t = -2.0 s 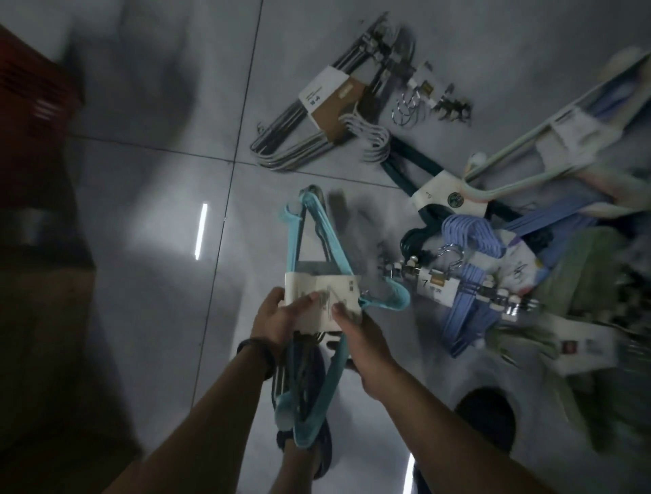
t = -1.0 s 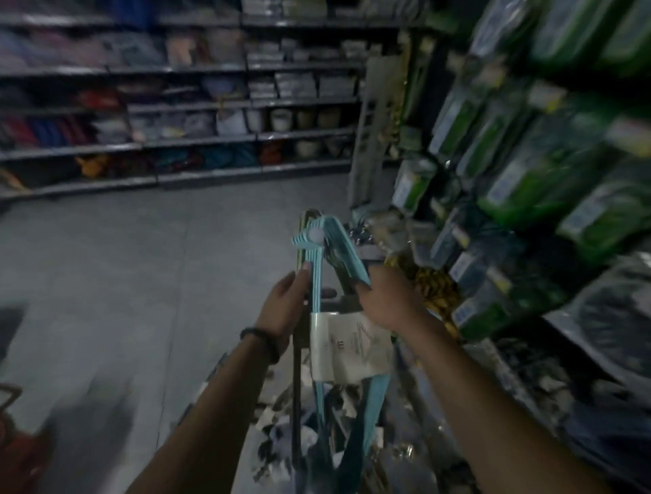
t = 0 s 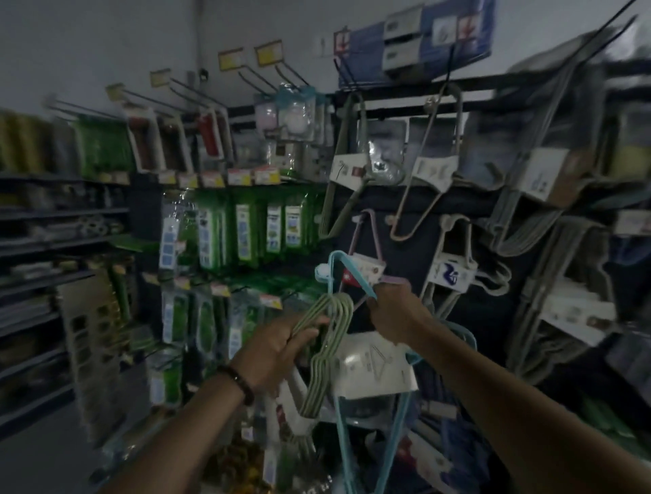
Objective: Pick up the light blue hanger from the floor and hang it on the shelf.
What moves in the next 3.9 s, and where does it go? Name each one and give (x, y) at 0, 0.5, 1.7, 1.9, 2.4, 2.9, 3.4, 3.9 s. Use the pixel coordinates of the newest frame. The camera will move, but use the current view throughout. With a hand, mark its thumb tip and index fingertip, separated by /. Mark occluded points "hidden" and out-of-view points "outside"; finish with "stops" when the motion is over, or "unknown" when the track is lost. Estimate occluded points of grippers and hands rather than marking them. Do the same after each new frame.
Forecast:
light blue hanger bundle: (371, 365) (377, 288) (362, 279) stops
thin olive green hanger bundle: (310, 387) (358, 317) (458, 338) (568, 376) outside outside outside outside
left hand: (318, 324)/(335, 320) (357, 263)/(372, 256) (438, 264)/(440, 280) (540, 290)/(543, 305) outside outside outside outside
right hand: (373, 301)/(376, 304) (380, 250)/(378, 243) (462, 283)/(469, 282) (582, 314)/(585, 295) outside outside outside outside

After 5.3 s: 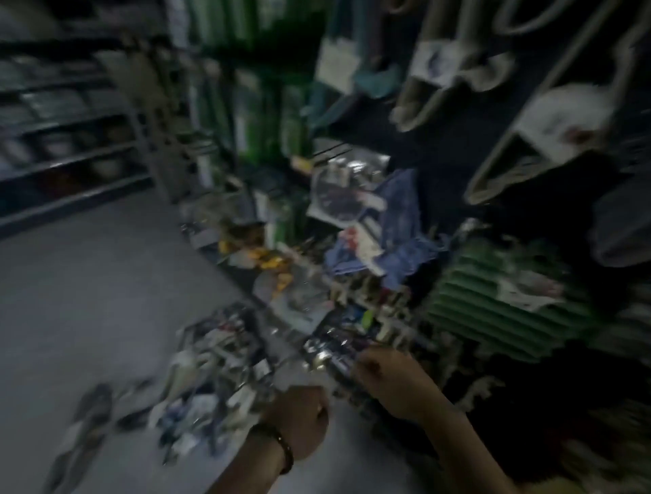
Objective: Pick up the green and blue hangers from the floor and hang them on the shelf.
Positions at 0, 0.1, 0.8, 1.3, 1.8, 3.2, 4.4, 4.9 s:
light green plastic hanger bundle: hidden hidden (241, 399) (241, 399) (241, 399) (213, 414) (155, 376) (124, 310)
blue hanger bundle with colorful label: hidden hidden (207, 412) (207, 412) (207, 412) (199, 408) (164, 374) (138, 263)
left hand: (328, 408)/(324, 414) (271, 435)/(265, 441) (174, 389)/(179, 396) (205, 401)/(204, 408) (211, 419)/(209, 419) (207, 412)/(195, 424) (137, 383)/(135, 381) (107, 301)/(107, 276)
right hand: (356, 365)/(372, 381) (306, 387)/(321, 399) (225, 360)/(236, 368) (236, 380)/(244, 381) (244, 426)/(249, 386) (208, 413)/(205, 415) (153, 368)/(174, 366) (130, 295)/(135, 273)

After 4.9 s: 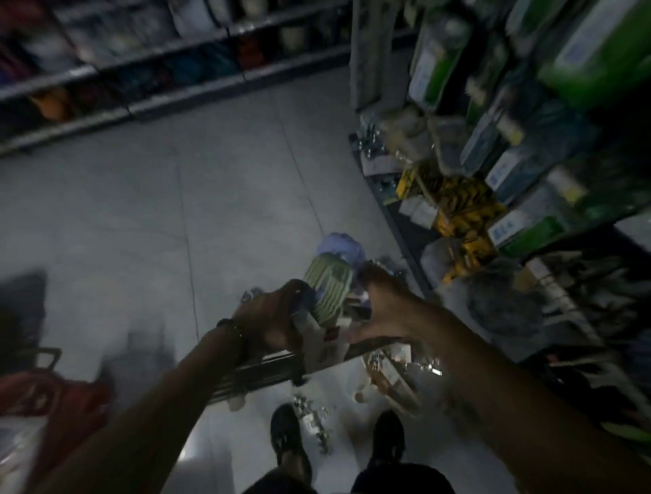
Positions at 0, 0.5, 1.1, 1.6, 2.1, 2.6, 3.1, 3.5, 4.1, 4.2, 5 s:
light green plastic hanger bundle: (323, 341) (414, 248) outside hidden hidden hidden hidden hidden hidden hidden hidden
blue hanger bundle with colorful label: (341, 255) (574, 191) outside hidden hidden hidden hidden hidden hidden hidden hidden
left hand: (313, 341)/(314, 289) (410, 181)/(465, 146) unknown
right hand: (342, 341)/(343, 285) (461, 258)/(491, 189) unknown

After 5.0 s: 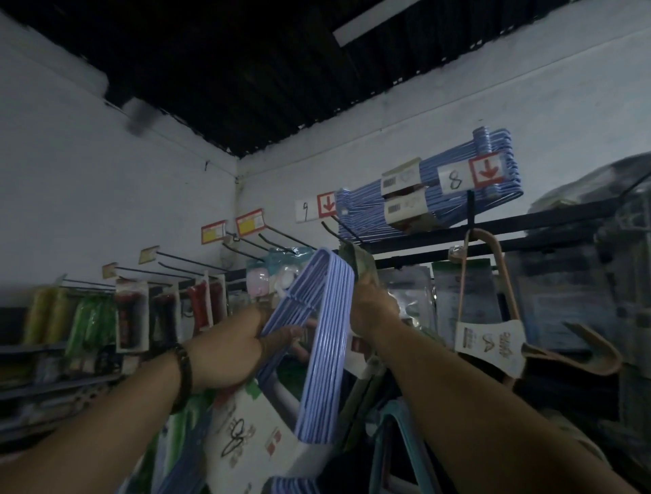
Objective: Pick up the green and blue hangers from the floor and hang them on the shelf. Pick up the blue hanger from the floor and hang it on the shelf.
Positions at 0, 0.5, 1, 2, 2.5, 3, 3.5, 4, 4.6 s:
blue hanger bundle with colorful label: (259, 433) (335, 459) outside outside outside outside hidden hidden hidden
left hand: (301, 321)/(310, 336) (324, 321)/(338, 330) outside unknown
right hand: (352, 311)/(363, 288) (375, 227)/(386, 281) outside outside outside outside unknown

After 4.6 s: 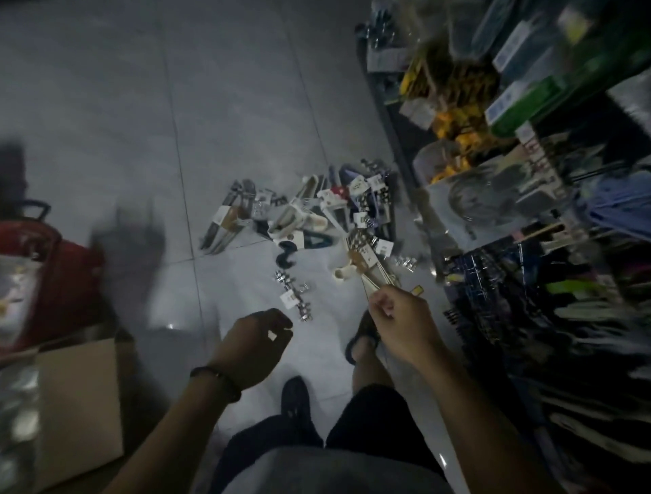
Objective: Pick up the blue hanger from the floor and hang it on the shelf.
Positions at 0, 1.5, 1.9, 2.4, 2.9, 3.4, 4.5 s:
blue hanger bundle with colorful label: (354, 183) (358, 178) (357, 192) (355, 212) (355, 217) stops
gray hanger bundle with red and white label: (334, 199) (332, 191) (328, 203) (324, 219) stops
metal clip hanger bundle: (377, 185) (377, 185) (377, 185) (377, 185) (373, 242) (375, 243) (407, 256)
left hand: (289, 329)/(292, 325) (333, 221)/(336, 224) unknown
right hand: (371, 306)/(371, 306) (371, 204)/(369, 208) unknown

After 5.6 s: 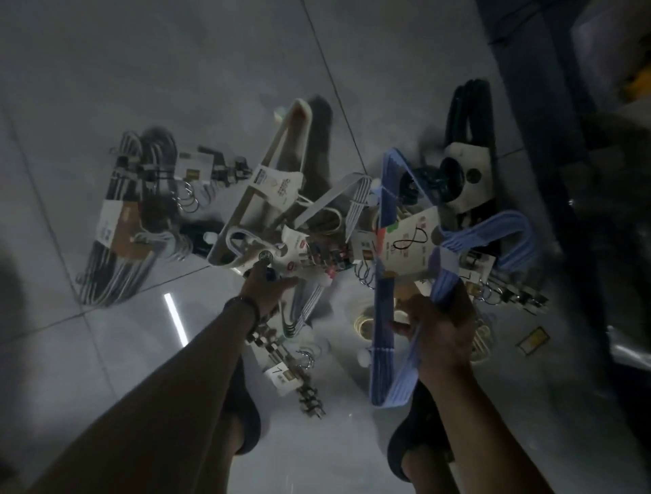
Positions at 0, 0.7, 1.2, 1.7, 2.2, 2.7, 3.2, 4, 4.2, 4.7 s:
blue hanger bundle with colorful label: (409, 247) (398, 291) (386, 266) hidden hidden hidden hidden hidden hidden hidden
gray hanger bundle with red and white label: (310, 253) (261, 239) (304, 226) hidden hidden hidden hidden hidden hidden hidden
left hand: (299, 284)/(284, 274) (281, 262)/(250, 254) (329, 288)/(333, 263) unknown
right hand: (405, 303)/(423, 271) (383, 343)/(420, 324) (343, 319)/(410, 241) unknown

